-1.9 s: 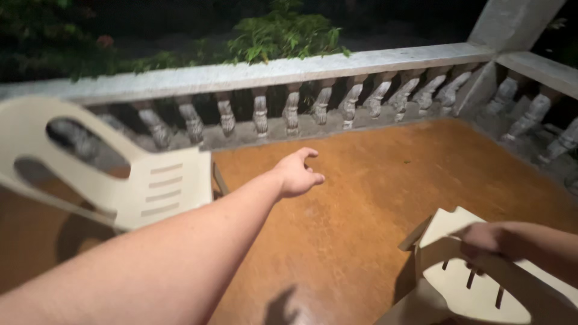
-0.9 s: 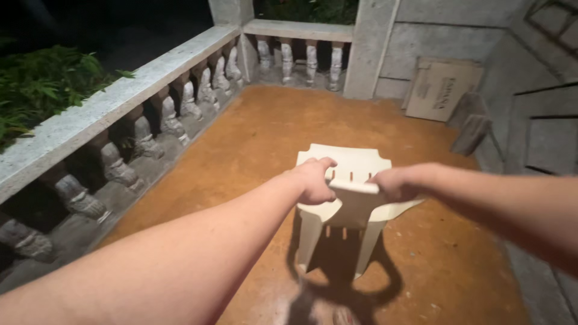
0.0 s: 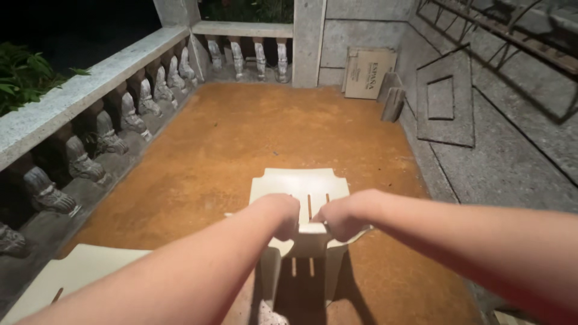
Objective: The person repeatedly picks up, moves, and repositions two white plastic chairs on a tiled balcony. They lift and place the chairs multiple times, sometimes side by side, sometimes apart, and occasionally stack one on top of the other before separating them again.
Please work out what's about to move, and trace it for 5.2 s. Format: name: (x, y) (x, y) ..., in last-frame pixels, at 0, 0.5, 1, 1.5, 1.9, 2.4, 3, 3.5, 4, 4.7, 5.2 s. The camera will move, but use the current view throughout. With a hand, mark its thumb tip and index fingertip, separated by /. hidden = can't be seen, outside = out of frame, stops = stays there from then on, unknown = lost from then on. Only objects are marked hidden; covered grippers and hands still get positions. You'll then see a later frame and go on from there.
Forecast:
white plastic chair: (307, 221) (295, 264) (299, 269) (289, 289) (286, 288) (296, 278) (289, 301) (293, 282) (287, 257) (316, 248) (316, 248)
white plastic chair: (72, 284) (72, 284) (72, 284) (72, 284) (72, 284) (72, 284) (72, 284) (72, 284) (72, 284) outside outside
left hand: (284, 234)/(283, 228) (244, 312)/(247, 302) outside/(258, 307) outside outside outside outside outside/(235, 321) outside/(116, 303) outside outside
right hand: (335, 238)/(311, 237) outside/(293, 308) outside/(301, 314) outside outside outside outside outside (329, 303)/(312, 286) outside outside

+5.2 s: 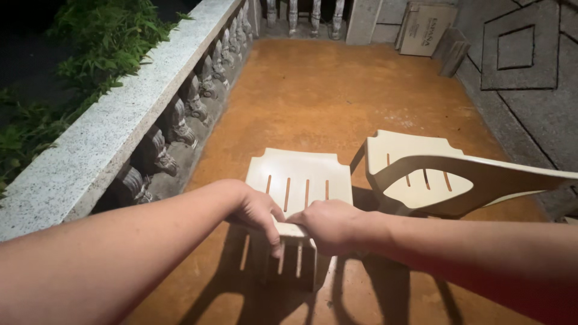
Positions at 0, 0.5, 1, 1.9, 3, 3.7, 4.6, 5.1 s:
white plastic chair: (429, 182) (429, 182) (429, 182) (429, 182) (417, 207) (404, 209) (340, 193) (336, 179)
white plastic chair: (294, 212) (266, 192) (270, 192) (213, 178) (218, 184) (218, 184) (218, 184) (229, 169)
left hand: (271, 250)/(281, 227) (254, 215)/(261, 202) (263, 222)/(259, 208) (138, 181)/(163, 183) (433, 229)/(447, 203) (391, 208)/(407, 214) (312, 196)/(328, 200) (208, 182)/(218, 168)
right hand: (319, 240)/(291, 227) (292, 219)/(277, 202) (291, 208)/(288, 206) (274, 187)/(244, 160) (557, 244)/(511, 224) (520, 233)/(476, 225) (417, 201)/(387, 199) (334, 180)/(330, 172)

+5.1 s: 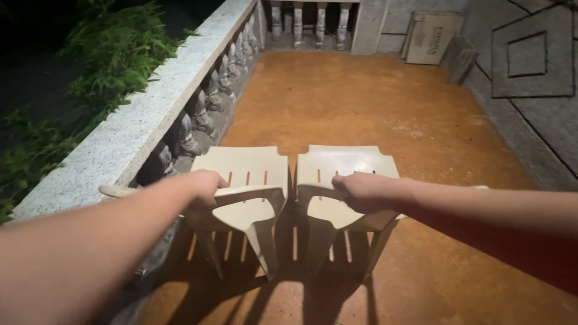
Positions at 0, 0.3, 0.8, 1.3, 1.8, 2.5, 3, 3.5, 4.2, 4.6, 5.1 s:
white plastic chair: (237, 194) (233, 193) (239, 157) (220, 134) (213, 140) (222, 118) (230, 93) (243, 80) (243, 68) (249, 72) (277, 74)
left hand: (217, 210)/(226, 194) (212, 202)/(228, 197) (233, 158)/(246, 158) (209, 131)/(205, 130) (197, 149)/(210, 145) (207, 108)/(214, 107) (204, 93)/(214, 93) (214, 77)/(222, 78) (231, 49)/(218, 42) (227, 51)/(220, 25) (251, 44)/(259, 27)
right hand: (345, 202)/(341, 193) (344, 199)/(337, 190) (301, 186)/(281, 153) (250, 142)/(238, 128) (255, 151)/(236, 153) (234, 116)/(246, 122) (226, 98)/(229, 102) (231, 81)/(231, 85) (229, 64)/(232, 67) (244, 70)/(248, 65) (296, 87)/(305, 79)

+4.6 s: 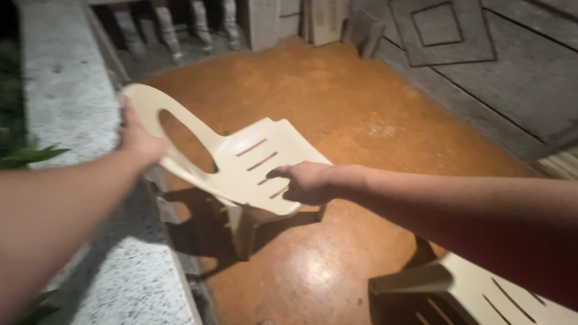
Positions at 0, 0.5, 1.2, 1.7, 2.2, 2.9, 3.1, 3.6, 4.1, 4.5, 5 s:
white plastic chair: (497, 293) (497, 293) (497, 293) (497, 293) outside outside (485, 305) (386, 251) (379, 249) (347, 242) (324, 239)
white plastic chair: (244, 172) (244, 143) stops
left hand: (166, 145)/(123, 100) (241, 129)/(238, 89) outside outside outside outside outside (412, 312)/(417, 280) (373, 244)/(336, 236) (304, 209)/(266, 195) (267, 207)/(235, 188)
right hand: (288, 197)/(272, 176) (424, 202)/(408, 173) outside outside outside outside outside outside (448, 322)/(445, 308) outside/(340, 267) (326, 298)/(298, 245)

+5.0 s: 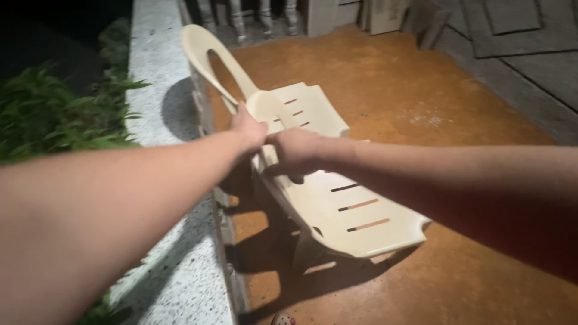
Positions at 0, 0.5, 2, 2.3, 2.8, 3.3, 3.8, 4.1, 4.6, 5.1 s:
white plastic chair: (330, 199) (323, 204) (274, 189) (275, 177) (280, 180) (292, 175) (285, 176) (282, 174) (247, 165) (247, 165)
left hand: (261, 124)/(243, 108) (273, 169)/(232, 126) (187, 150)/(163, 112) (186, 159)/(166, 103) (200, 141)/(179, 110) (210, 136)/(206, 131) (213, 146)/(216, 146) (215, 130)/(215, 113) (247, 76)/(236, 50) (276, 68)/(264, 49)
right hand: (272, 176)/(268, 146) (292, 169)/(250, 138) (235, 135)/(194, 115) (240, 130)/(200, 111) (226, 138)/(205, 111) (210, 166)/(210, 136) (254, 151)/(226, 120) (266, 144)/(239, 108) (359, 83)/(347, 37) (405, 60)/(398, 20)

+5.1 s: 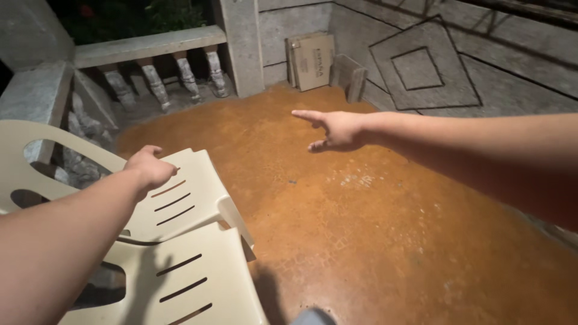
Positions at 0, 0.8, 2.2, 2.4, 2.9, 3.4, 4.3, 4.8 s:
white plastic chair: (149, 203) (149, 203) (149, 203) (149, 203) (149, 203) (149, 203) (163, 183) (192, 141)
left hand: (172, 171)/(155, 150) (64, 182)/(22, 175) (183, 234)/(163, 286) (214, 214)/(207, 255) (251, 185)/(259, 215) (238, 195)/(252, 221) (141, 159)/(147, 189) (151, 121)/(139, 141)
right hand: (308, 151)/(292, 110) (179, 110)/(142, 86) (72, 169)/outside (73, 186)/(6, 220) (80, 204)/(44, 242) outside (39, 184)/(54, 199) (137, 115)/(135, 128)

